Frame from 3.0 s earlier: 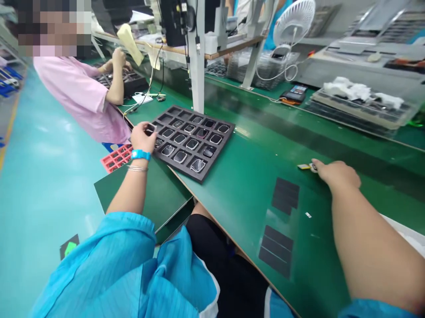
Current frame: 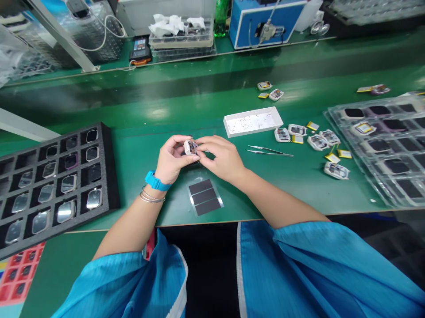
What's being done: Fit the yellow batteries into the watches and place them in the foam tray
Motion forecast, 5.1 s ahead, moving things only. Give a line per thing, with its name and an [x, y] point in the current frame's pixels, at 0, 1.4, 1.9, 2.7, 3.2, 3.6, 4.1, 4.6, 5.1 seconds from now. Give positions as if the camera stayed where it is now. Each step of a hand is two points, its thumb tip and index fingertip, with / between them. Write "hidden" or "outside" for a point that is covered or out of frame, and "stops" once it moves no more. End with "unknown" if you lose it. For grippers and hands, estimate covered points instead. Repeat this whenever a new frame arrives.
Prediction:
silver smartwatch with yellow battery: [191, 148] [193, 148] [188, 144] [200, 159] [182, 150] [183, 152] [182, 152] [190, 159] [190, 161]
left hand: [201, 159]/[189, 140] [197, 155]/[191, 140] [189, 149]/[184, 135] [201, 156]/[201, 147] [185, 145]/[185, 142] [185, 147]/[184, 144] [184, 146]/[182, 144] [194, 151]/[193, 147] [195, 153]/[194, 150]
right hand: [196, 152]/[193, 156] [200, 148]/[198, 153] [194, 158]/[196, 152] [197, 149]/[197, 147] [197, 145]/[194, 144] [198, 158]/[195, 158] [196, 157]/[196, 160] [192, 156]/[198, 153] [190, 158]/[196, 156]

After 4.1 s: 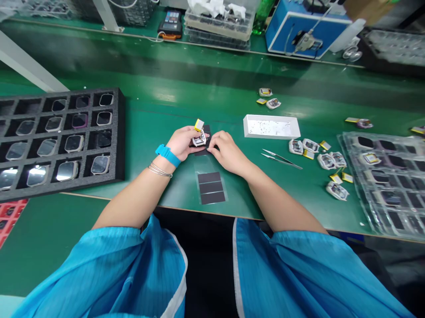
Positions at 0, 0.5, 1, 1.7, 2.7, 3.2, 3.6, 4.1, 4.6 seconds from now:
silver smartwatch with yellow battery: [199, 139] [206, 147] [206, 149] [208, 150] [209, 146] [210, 141] [210, 141] [211, 142] [206, 134]
left hand: [203, 134]/[201, 131] [213, 141]/[212, 137] [212, 143]/[212, 139] [214, 144]/[213, 141] [210, 141]/[216, 136] [216, 144]/[216, 133] [218, 145]/[216, 134] [220, 144]/[218, 137] [211, 144]/[211, 124]
right hand: [210, 148]/[209, 150] [210, 144]/[217, 144] [208, 146]/[214, 146] [213, 139]/[215, 135] [211, 145]/[204, 144] [210, 148]/[211, 127] [208, 149]/[209, 129] [207, 148]/[207, 132] [221, 130]/[221, 127]

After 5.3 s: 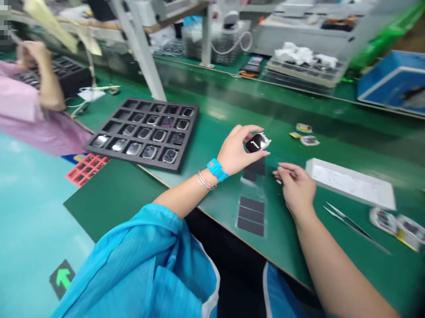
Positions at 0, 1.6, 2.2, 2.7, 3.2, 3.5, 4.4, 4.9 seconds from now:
silver smartwatch with yellow battery: [256, 142] [115, 125] stops
silver smartwatch with yellow battery: hidden [293, 122] [275, 131] [264, 128] [219, 141] [146, 117] stops
silver smartwatch with yellow battery: [309, 140] [309, 140] [309, 140] [309, 140] [309, 140] [283, 134] [309, 144] [285, 175]
left hand: [264, 153]/[260, 132] [119, 129]/[114, 128] [119, 129]/[114, 128] [117, 126]/[109, 118] [231, 143]/[229, 137] [148, 113]/[145, 111] unknown
right hand: [277, 167]/[276, 164] [287, 128]/[298, 122] [294, 117]/[292, 114] [263, 135]/[261, 130] [228, 146]/[220, 126] [275, 132]/[279, 130] [305, 155]/[317, 131] [289, 188]/[295, 168]

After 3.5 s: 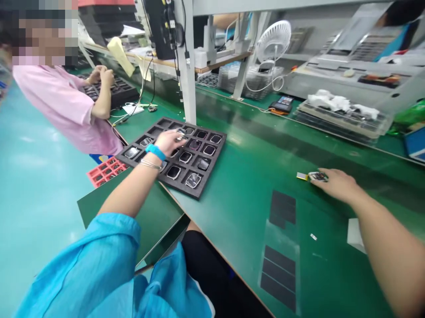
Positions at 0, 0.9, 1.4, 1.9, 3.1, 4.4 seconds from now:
silver smartwatch with yellow battery: [180, 136] [174, 135] [171, 135] stops
silver smartwatch with yellow battery: [318, 177] [386, 213] [353, 247] [342, 238] [340, 235] [331, 222]
right hand: [310, 174]/[315, 172] [367, 221]/[392, 200] [342, 257]/[358, 237] [332, 242]/[327, 237] [384, 247]/[368, 242] [338, 247]/[323, 230]

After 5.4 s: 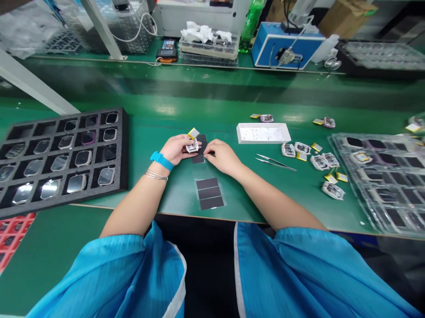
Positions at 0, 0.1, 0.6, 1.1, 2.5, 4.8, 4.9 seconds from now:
silver smartwatch with yellow battery: [193, 147] [194, 148] [193, 149] [200, 154] [206, 155] hidden hidden
purple smartwatch with yellow battery: [266, 117] [266, 117] [266, 117] [266, 117] [266, 117] [239, 109] [229, 113]
left hand: [195, 141]/[194, 139] [197, 143]/[195, 140] [197, 145]/[197, 142] [207, 149]/[204, 146] [212, 155]/[211, 147] unknown
right hand: [206, 154]/[204, 155] [204, 156]/[201, 156] [202, 156]/[202, 158] [205, 151]/[211, 152] [209, 145]/[207, 146] [231, 117]/[231, 102] [226, 123]/[223, 104]

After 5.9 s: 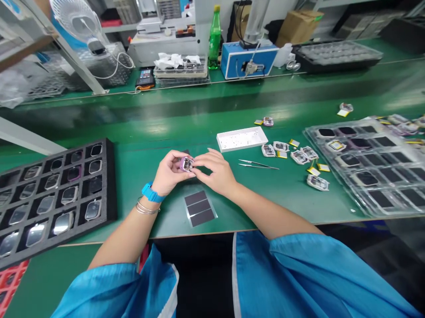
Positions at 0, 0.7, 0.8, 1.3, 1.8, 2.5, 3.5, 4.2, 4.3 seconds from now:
purple smartwatch with yellow battery: [187, 164] [185, 164] [185, 165] [187, 166] [184, 165] [186, 167] [181, 167] [188, 177] [185, 176]
left hand: [197, 176]/[185, 159] [199, 181]/[183, 160] [199, 181]/[184, 160] [200, 181]/[185, 161] [188, 165]/[185, 153] [192, 173]/[184, 157] [188, 168]/[184, 156] [197, 170]/[196, 165] [194, 168]/[193, 164]
right hand: [191, 169]/[189, 169] [193, 168]/[189, 171] [193, 168]/[189, 171] [193, 169]/[192, 174] [244, 137]/[238, 136] [197, 164]/[195, 165] [196, 162]/[196, 153] [194, 163]/[189, 153] [192, 160]/[188, 150]

